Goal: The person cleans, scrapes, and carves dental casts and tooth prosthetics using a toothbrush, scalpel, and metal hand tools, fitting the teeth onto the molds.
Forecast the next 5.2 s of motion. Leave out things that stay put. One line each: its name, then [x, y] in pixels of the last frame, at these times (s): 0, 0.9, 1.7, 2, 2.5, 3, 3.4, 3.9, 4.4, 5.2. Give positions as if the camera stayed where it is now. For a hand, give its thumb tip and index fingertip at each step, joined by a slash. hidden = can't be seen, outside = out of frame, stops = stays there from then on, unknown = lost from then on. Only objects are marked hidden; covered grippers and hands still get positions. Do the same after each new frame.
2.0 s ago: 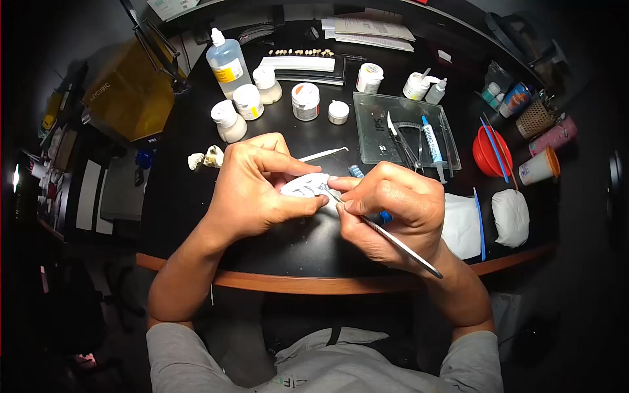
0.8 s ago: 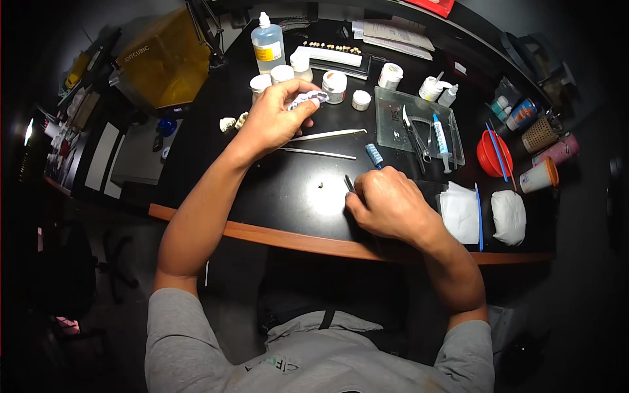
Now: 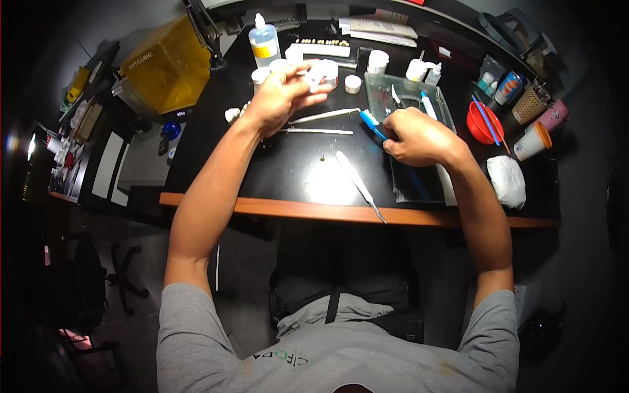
light blue dental cast: [316, 77] [342, 109] [345, 111] [334, 106] [320, 86] [326, 93] [346, 115] [348, 121] [349, 121] [348, 116]
blue toothbrush: [391, 145] [379, 99] [374, 105] [388, 118] [362, 113] stops
small tooth crown: [322, 158] [322, 158] [322, 158] [322, 158] [322, 158] [341, 138] [357, 122] [357, 122] [357, 121] [354, 113]
left hand: [312, 80]/[318, 65] [343, 123]/[348, 95] [346, 126]/[351, 96] [338, 122]/[337, 95] [325, 99]/[320, 75] [329, 112]/[329, 82] [346, 135]/[352, 100] [343, 139]/[355, 106] [343, 139]/[356, 105] [356, 141]/[344, 97]
right hand: [392, 144]/[401, 142] [393, 117]/[377, 105] [383, 119]/[373, 109] [395, 124]/[390, 119] [348, 154]/[336, 144] [344, 144]/[347, 141] [361, 121]/[360, 120] [359, 119]/[365, 107] [358, 118]/[368, 101] [361, 118]/[357, 110]

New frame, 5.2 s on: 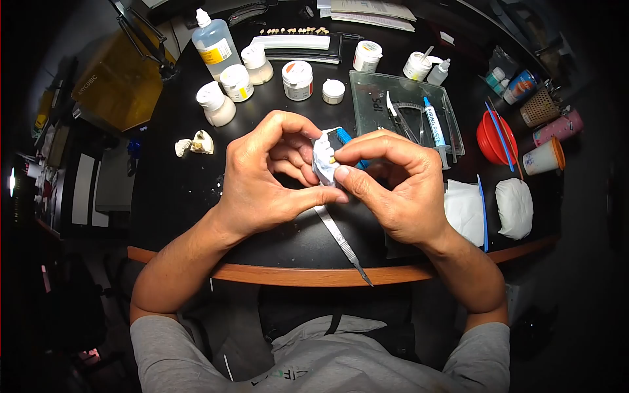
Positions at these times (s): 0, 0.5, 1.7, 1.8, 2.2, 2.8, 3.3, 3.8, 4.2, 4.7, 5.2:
light blue dental cast: [324, 161] [324, 162] [325, 162] [325, 162] [325, 163] [327, 164] [330, 170] [328, 180] [328, 183] [309, 206] [302, 202]
small tooth crown: [332, 159] [331, 159] [329, 162] [330, 162] [328, 162] [330, 163] [332, 166] [333, 178] [346, 158] [349, 201] [357, 211]
left hand: [337, 197]/[318, 133] [343, 194]/[319, 137] [342, 194]/[316, 137] [340, 195]/[314, 135] [341, 195]/[313, 137] [339, 195]/[318, 141] [344, 201]/[322, 146] [344, 204]/[320, 161] [341, 207]/[329, 160] [325, 224]/[315, 190] [319, 216]/[307, 187]
right hand: [343, 172]/[337, 160] [342, 179]/[334, 163] [341, 179]/[337, 164] [341, 179]/[336, 163] [338, 181]/[333, 166] [341, 181]/[339, 167] [342, 184]/[341, 171] [334, 188]/[336, 184] [349, 165]/[350, 160] [354, 207]/[353, 199] [362, 16]/[364, 13]

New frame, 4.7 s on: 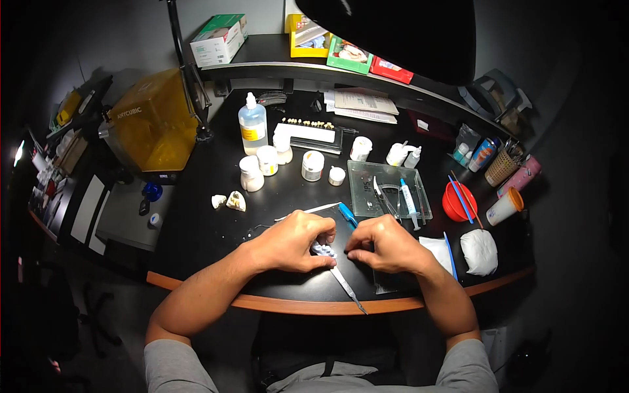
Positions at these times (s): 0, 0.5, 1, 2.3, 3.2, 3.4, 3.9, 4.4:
light blue dental cast: [323, 251] [319, 247] [323, 248] [323, 247] [310, 250] [310, 250] hidden hidden
pale pink dental cast: hidden hidden hidden [352, 49] [354, 202] [349, 213] [342, 223] [340, 220]
left hand: [333, 265]/[326, 242] [329, 259]/[321, 239] [330, 256]/[323, 239] [329, 256]/[323, 238] [335, 226]/[341, 191] [339, 240]/[348, 196] [339, 257]/[353, 204] [338, 253]/[349, 203]
right hand: [352, 255]/[351, 250] [364, 127]/[365, 125] [358, 51]/[351, 46] [367, 38]/[365, 35] [387, 211]/[373, 202] [378, 222]/[368, 211] [370, 231]/[361, 222] [361, 251]/[360, 244]

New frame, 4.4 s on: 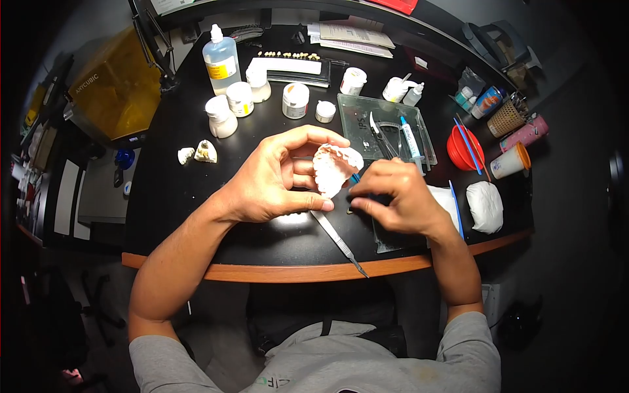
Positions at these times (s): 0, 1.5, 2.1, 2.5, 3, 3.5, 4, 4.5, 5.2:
small tooth crown: [349, 210] [338, 185] [341, 181] [339, 191] [333, 186] [330, 179] [331, 180] [328, 186] [325, 167]
pale pink dental cast: [336, 168] [332, 177] [332, 177] [331, 179] [337, 175] [344, 171] [347, 177] [340, 189] [342, 170]
left hand: [332, 210]/[345, 143] [344, 199]/[334, 157] [341, 197]/[333, 160] [339, 195]/[331, 159] [348, 202]/[344, 150] [349, 204]/[353, 142] [347, 215]/[358, 146] [329, 221]/[361, 162] [314, 180]/[327, 122]
right hand: [359, 203]/[358, 195] [345, 188]/[342, 182] [346, 186]/[345, 175] [340, 193]/[342, 155] [338, 200]/[349, 155] [349, 203]/[358, 188] [357, 198]/[368, 173] [350, 208]/[356, 188] [351, 184]/[359, 155]

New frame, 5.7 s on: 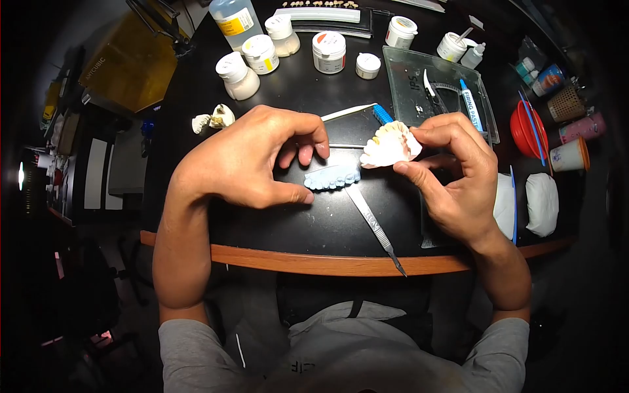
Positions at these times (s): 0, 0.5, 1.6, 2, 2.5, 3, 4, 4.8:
light blue dental cast: [331, 178] [333, 177] [333, 171] [323, 155] [264, 46] [267, 65] [274, 78] [263, 113]
metal scalpel: [374, 227] [374, 227] [374, 227] [370, 218] [371, 220] [364, 226] [360, 231] [360, 231]
pale pink dental cast: [391, 145] [387, 148] [383, 164] stops
left hand: [301, 200]/[314, 159] [311, 180]/[325, 161] [313, 176]/[327, 155] [309, 165]/[320, 141] [245, 52]/[260, 30] [249, 50]/[280, 31] [269, 56]/[293, 41] [284, 69]/[293, 84]
right hand: [400, 162]/[412, 137] [397, 165]/[407, 145] [386, 195]/[413, 169] [379, 240]/[399, 229] [388, 234]/[397, 227] [378, 238]/[387, 230] unknown

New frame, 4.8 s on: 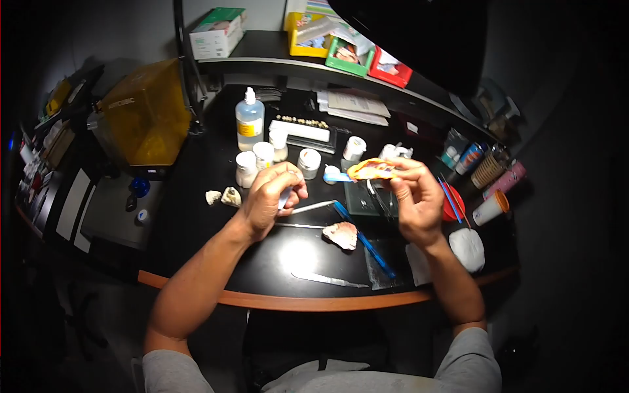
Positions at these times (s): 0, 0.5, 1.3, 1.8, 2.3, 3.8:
light blue dental cast: [285, 197] [298, 194] [301, 211] [301, 213] [303, 212] [310, 219]
yellow dental impression with blue handle: [371, 170] [352, 209] [348, 219] [345, 224] [343, 227] [344, 236]
left hand: [297, 175]/[299, 184] [324, 205]/[318, 199] [301, 170]/[321, 210] [300, 171]/[321, 214] [294, 164]/[326, 214] [298, 169]/[331, 225]
right hand: [393, 178]/[393, 173] [367, 225]/[376, 217] unknown

